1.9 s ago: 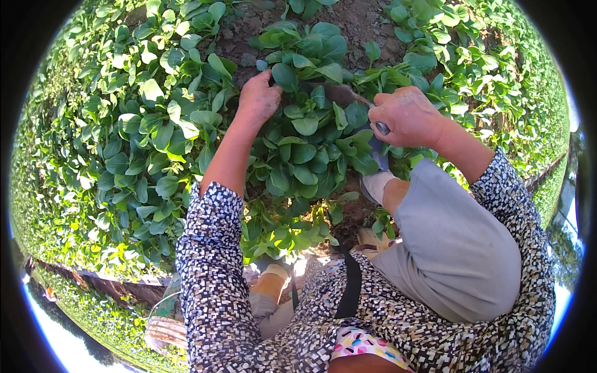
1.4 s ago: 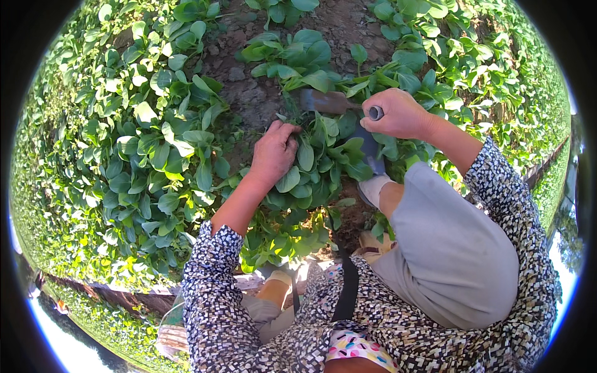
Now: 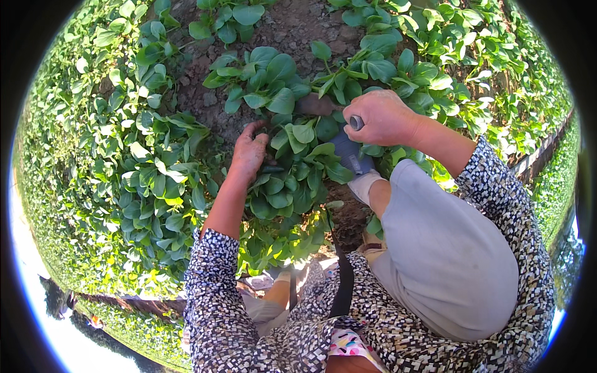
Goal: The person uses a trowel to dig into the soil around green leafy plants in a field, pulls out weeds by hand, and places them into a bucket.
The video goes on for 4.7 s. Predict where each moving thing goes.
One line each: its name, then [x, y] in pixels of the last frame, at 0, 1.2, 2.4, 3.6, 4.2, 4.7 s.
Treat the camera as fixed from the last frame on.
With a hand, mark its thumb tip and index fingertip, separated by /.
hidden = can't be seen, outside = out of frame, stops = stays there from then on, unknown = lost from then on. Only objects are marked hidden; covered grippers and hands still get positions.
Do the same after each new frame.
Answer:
rusty metal trowel: [322, 106] [305, 117] [312, 129] [312, 134] [311, 98] [312, 81]
small bunch of weeds: hidden hidden [286, 123] hidden [219, 134] [186, 112]
left hand: [267, 134]/[271, 123] [281, 129]/[276, 122] [289, 134]/[296, 130] [285, 153]/[293, 147] [210, 127]/[219, 133] [209, 108]/[213, 105]
right hand: [354, 128]/[364, 127] [343, 129]/[346, 122] [351, 141]/[358, 134] [345, 141]/[348, 138] [356, 110]/[375, 101] [365, 94]/[390, 91]

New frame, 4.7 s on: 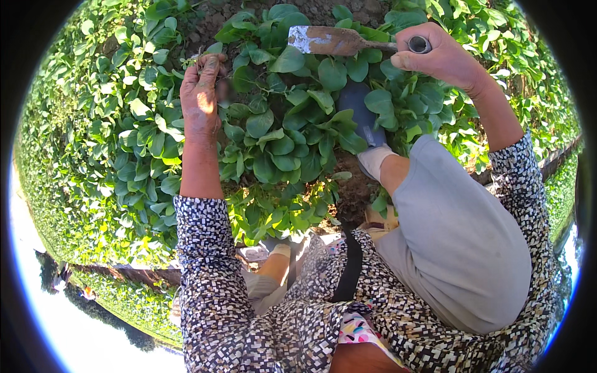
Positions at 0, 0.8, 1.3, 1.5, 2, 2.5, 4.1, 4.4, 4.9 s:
rusty metal trowel: [340, 41] [330, 39] [324, 89] [324, 101] [331, 116] [327, 110] [275, 95] [254, 95] [286, 100]
small bunch of weeds: [198, 62] [214, 76] [219, 99] [307, 101] [295, 153] hidden [300, 150] [306, 154] [251, 115]
left hand: [223, 59]/[227, 57] [234, 69]/[243, 74] [246, 91]/[256, 86] [299, 109]/[300, 101] [283, 158]/[289, 145] [295, 128]/[304, 119] [291, 154]/[293, 127] [293, 158]/[297, 135] [261, 126]/[257, 118]
right hand: [394, 62]/[419, 64] [388, 60]/[409, 66] [380, 107]/[389, 99] [369, 122]/[371, 118] [379, 137]/[381, 133] [363, 133]/[369, 131] [320, 110]/[326, 106] [315, 112]/[316, 109] [339, 116]/[340, 108]

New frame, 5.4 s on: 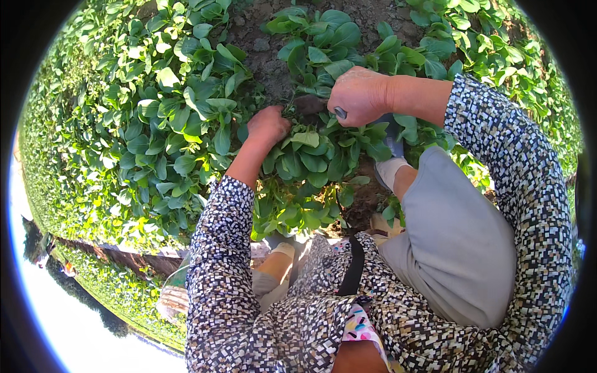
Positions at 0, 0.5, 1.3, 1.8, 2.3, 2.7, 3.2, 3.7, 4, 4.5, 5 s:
rusty metal trowel: [312, 104] [304, 102] [280, 112] [278, 111] [318, 108] [331, 105] [319, 110] [275, 101] [269, 102] [272, 93] [261, 89]
small bunch of weeds: [288, 112] [221, 115] hidden hidden [246, 83] [295, 110] [241, 107] [245, 96] [235, 96] [235, 85] [222, 88]
left hand: [284, 122]/[281, 113] [233, 111]/[237, 108] [252, 132]/[248, 129] [256, 122]/[241, 127] [265, 93]/[267, 93] [298, 124]/[287, 118] [257, 116]/[259, 123] [257, 103]/[241, 93] [241, 97]/[231, 91] [251, 80]/[225, 82] [239, 84]/[232, 80]
right hand: [347, 113]/[351, 109] [348, 116]/[355, 113] [322, 125]/[320, 120] [306, 126]/[309, 123] [357, 113]/[359, 110] [364, 125]/[367, 120] [352, 131]/[354, 127] [310, 113]/[322, 112] [300, 120]/[307, 119] [303, 109]/[314, 108] [296, 114]/[300, 111]

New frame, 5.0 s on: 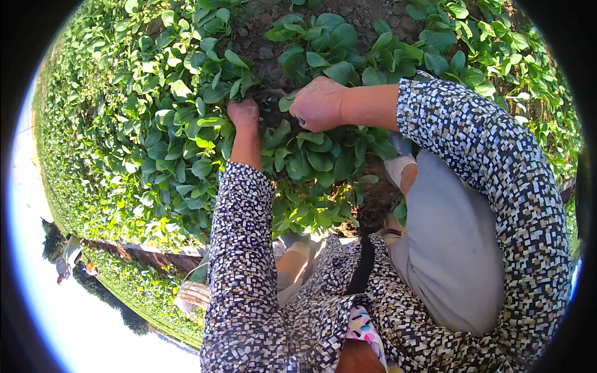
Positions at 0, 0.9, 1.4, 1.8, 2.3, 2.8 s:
rusty metal trowel: [273, 94] [279, 95] [265, 98] [291, 102] [297, 103] [286, 105]
small bunch of weeds: [239, 93] [230, 106] [227, 103] [219, 134] [275, 79] [252, 104]
left hand: [255, 88]/[248, 85] [240, 103]/[238, 98] [231, 100]/[232, 95] [210, 118]/[216, 115] [272, 95]/[269, 84] [245, 113]/[236, 109]
right hand: [308, 117]/[313, 115] [306, 114]/[316, 112] [284, 117]/[288, 114] [328, 118]/[341, 115] [340, 125]/[353, 122] [326, 124]/[341, 120]

